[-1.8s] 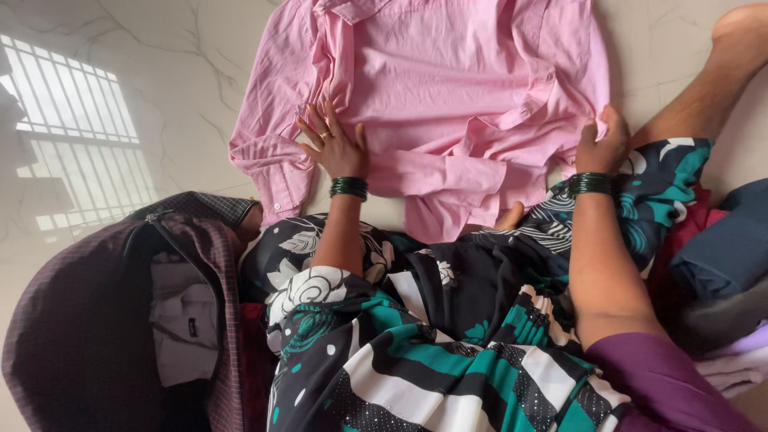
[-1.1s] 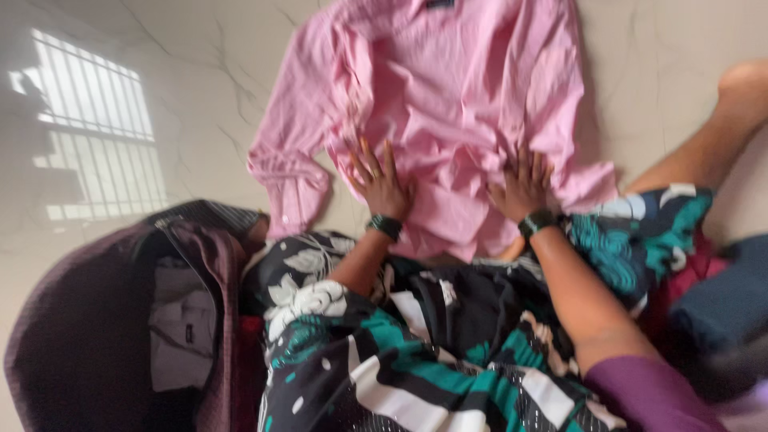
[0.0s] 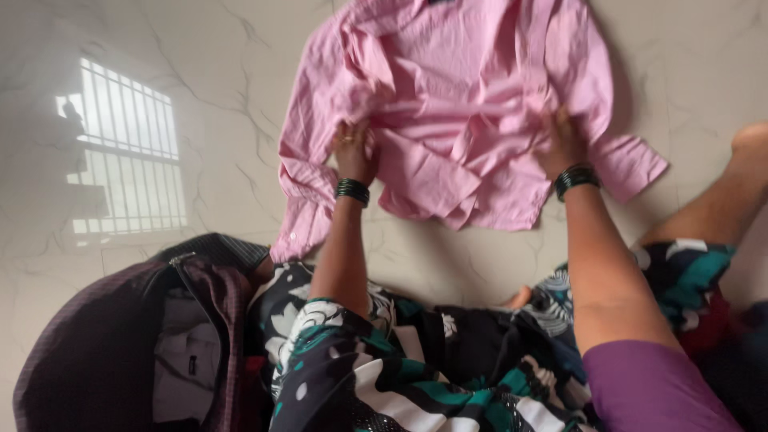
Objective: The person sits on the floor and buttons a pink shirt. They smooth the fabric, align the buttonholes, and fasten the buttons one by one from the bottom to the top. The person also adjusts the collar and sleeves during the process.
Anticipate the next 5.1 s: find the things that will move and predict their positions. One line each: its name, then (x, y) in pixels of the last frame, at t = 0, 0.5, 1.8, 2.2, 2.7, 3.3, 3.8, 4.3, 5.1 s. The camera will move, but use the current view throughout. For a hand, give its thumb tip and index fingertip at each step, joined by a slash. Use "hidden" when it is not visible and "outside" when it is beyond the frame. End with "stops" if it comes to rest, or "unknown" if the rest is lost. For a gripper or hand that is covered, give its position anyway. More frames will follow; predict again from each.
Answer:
pink long-sleeved shirt: (454, 102) (466, 103) (456, 158) (463, 167) (458, 171) stops
left hand: (380, 149)/(368, 122) (423, 205)/(424, 180) (429, 229)/(426, 224) (407, 217)/(414, 217) (421, 239)/(420, 224) (431, 248)/(420, 232) (435, 241)/(429, 223) (438, 243)/(428, 221) (426, 209)/(424, 208)
right hand: (538, 149)/(548, 109) (517, 195)/(525, 167) (472, 230)/(469, 218) (428, 243)/(432, 209) (476, 236)/(465, 223) (480, 220)/(482, 219) (473, 217)/(473, 212) (481, 257)/(479, 253) (472, 210)/(476, 206)

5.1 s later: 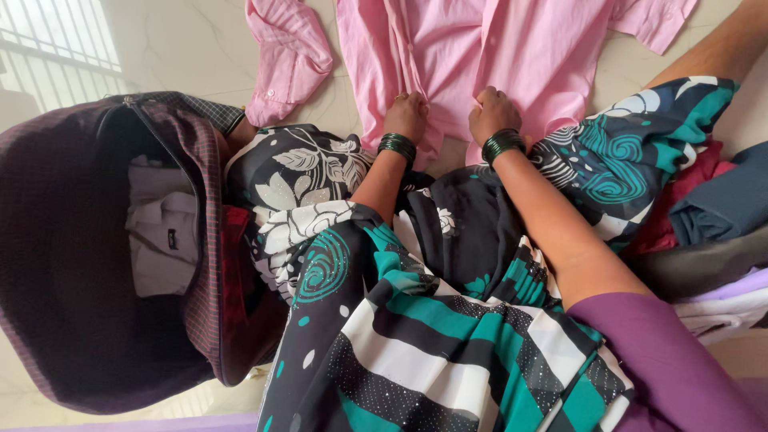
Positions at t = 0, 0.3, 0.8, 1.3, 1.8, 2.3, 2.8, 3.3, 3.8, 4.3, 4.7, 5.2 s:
left hand: (424, 105)/(421, 104) (428, 110)/(422, 105) (443, 114)/(439, 115) (453, 121)/(448, 120) (452, 119)/(446, 118) (452, 121)/(449, 120) (453, 120)/(452, 123) (451, 124)/(449, 126) (453, 152)/(444, 152) (435, 112)/(431, 113) (428, 116)/(431, 110) (453, 117)/(446, 110)
right hand: (477, 106)/(482, 101) (476, 102)/(476, 95) (468, 120)/(466, 113) (464, 127)/(461, 117) (462, 129)/(463, 118) (461, 130)/(466, 124) (462, 129)/(468, 124) (461, 133)/(466, 125) (463, 137)/(462, 140) (464, 122)/(461, 118) (456, 115)/(456, 112) (463, 121)/(460, 114)

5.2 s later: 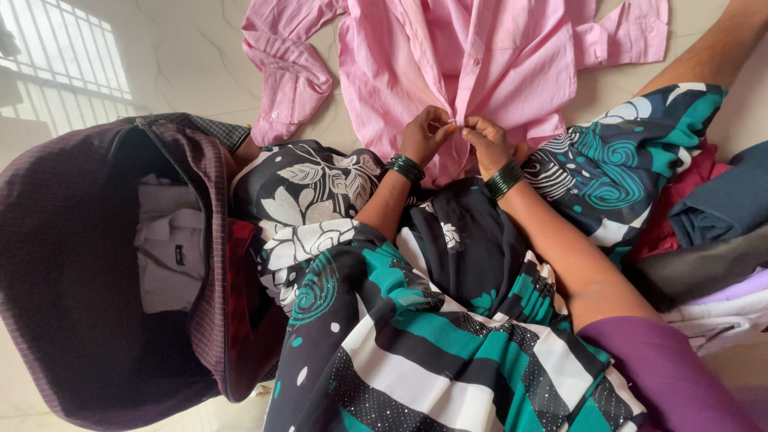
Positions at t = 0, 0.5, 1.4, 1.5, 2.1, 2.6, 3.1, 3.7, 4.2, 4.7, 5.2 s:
pink long-sleeved shirt: (454, 70) (454, 71) (448, 59) (450, 59) (452, 60) (452, 61) (451, 53) stops
left hand: (452, 127)/(445, 120) (449, 129)/(443, 127) (443, 136)/(445, 142) (442, 138)/(445, 146) (457, 164)/(450, 163) (431, 124)/(434, 118) (448, 113)/(436, 103) (456, 126)/(450, 119) (461, 123)/(455, 106) (460, 123)/(457, 107) (458, 126)/(454, 118)
right hand: (463, 130)/(459, 123) (461, 135)/(459, 127) (448, 147)/(455, 144) (448, 145)/(452, 144) (458, 112)/(457, 112) (462, 124)/(459, 117) (459, 128)/(458, 125) (464, 122)/(470, 118) (471, 126)/(472, 122) (476, 127)/(470, 120) (462, 139)/(466, 137)

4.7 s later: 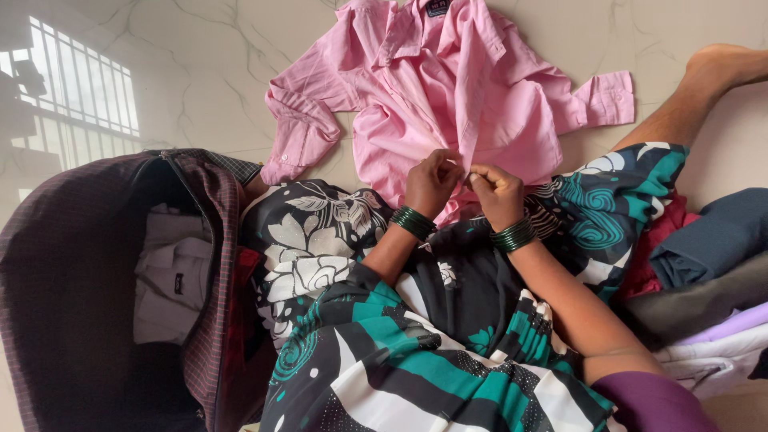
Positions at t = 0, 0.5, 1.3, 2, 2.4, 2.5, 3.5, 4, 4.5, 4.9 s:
pink long-sleeved shirt: (454, 106) (451, 106) (451, 119) stops
left hand: (459, 170)/(456, 155) (456, 172)/(453, 164) (458, 179)/(453, 167) (457, 174)/(449, 167) (458, 181)/(453, 169) (457, 178)/(452, 170) (445, 203)/(445, 195) (432, 165)/(438, 148) (432, 162)/(438, 146) (445, 173)/(447, 151)
right hand: (473, 174)/(469, 168) (460, 184)/(465, 183) (467, 178)/(466, 180) (470, 183)/(465, 179) (464, 185)/(468, 182) (461, 185)/(466, 182) (475, 159)/(479, 160) (457, 160)/(462, 158) (487, 155)/(490, 151) (456, 166)/(456, 162)

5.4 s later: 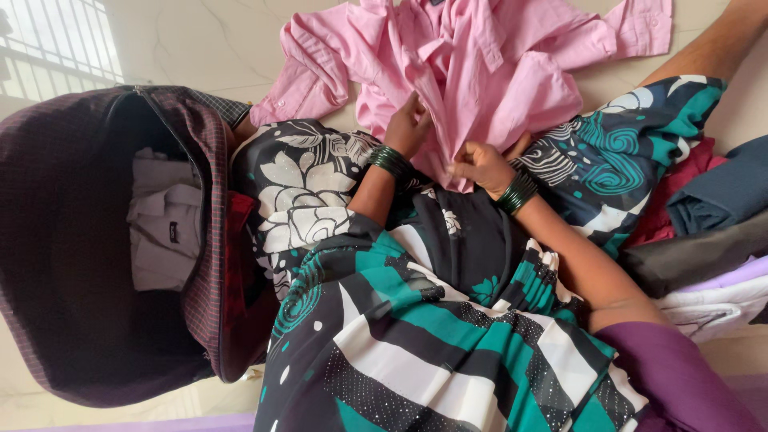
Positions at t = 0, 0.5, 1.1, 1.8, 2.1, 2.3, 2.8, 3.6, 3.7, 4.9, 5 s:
left hand: (427, 116)/(421, 95) (430, 99)/(426, 97) (419, 102)/(417, 93) (449, 102)/(447, 98) (455, 105)/(452, 103) (458, 105)/(454, 103) (462, 110)/(456, 107) (461, 117)/(459, 119) stops
right hand: (452, 167)/(454, 165) (487, 108)/(477, 109) (469, 97)/(471, 98) (474, 102)/(480, 96) (472, 106)/(479, 102) (469, 112)/(475, 108) (472, 115)/(472, 112) (467, 124)/(472, 120) stops

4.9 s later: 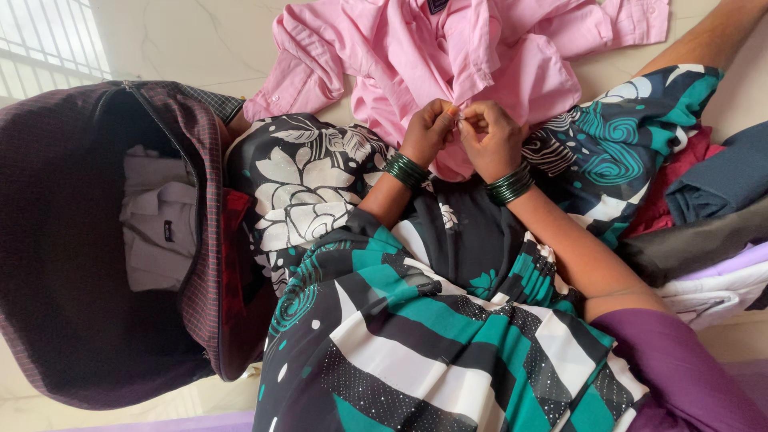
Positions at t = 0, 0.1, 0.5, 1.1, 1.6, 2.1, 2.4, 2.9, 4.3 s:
left hand: (453, 109)/(457, 118) (453, 109)/(456, 118) (468, 152)/(461, 145) (422, 99)/(418, 88) (416, 117)/(413, 109) (418, 104)/(410, 102) (425, 77)/(410, 60) (469, 97)/(470, 96) (469, 109)/(468, 96)
right hand: (461, 121)/(470, 112) (461, 122)/(466, 113) (508, 88)/(497, 105) (498, 114)/(525, 85) (474, 116)/(488, 95) (484, 107)/(487, 105) (519, 77)/(525, 72) (506, 92)/(505, 76) (483, 104)/(493, 99)

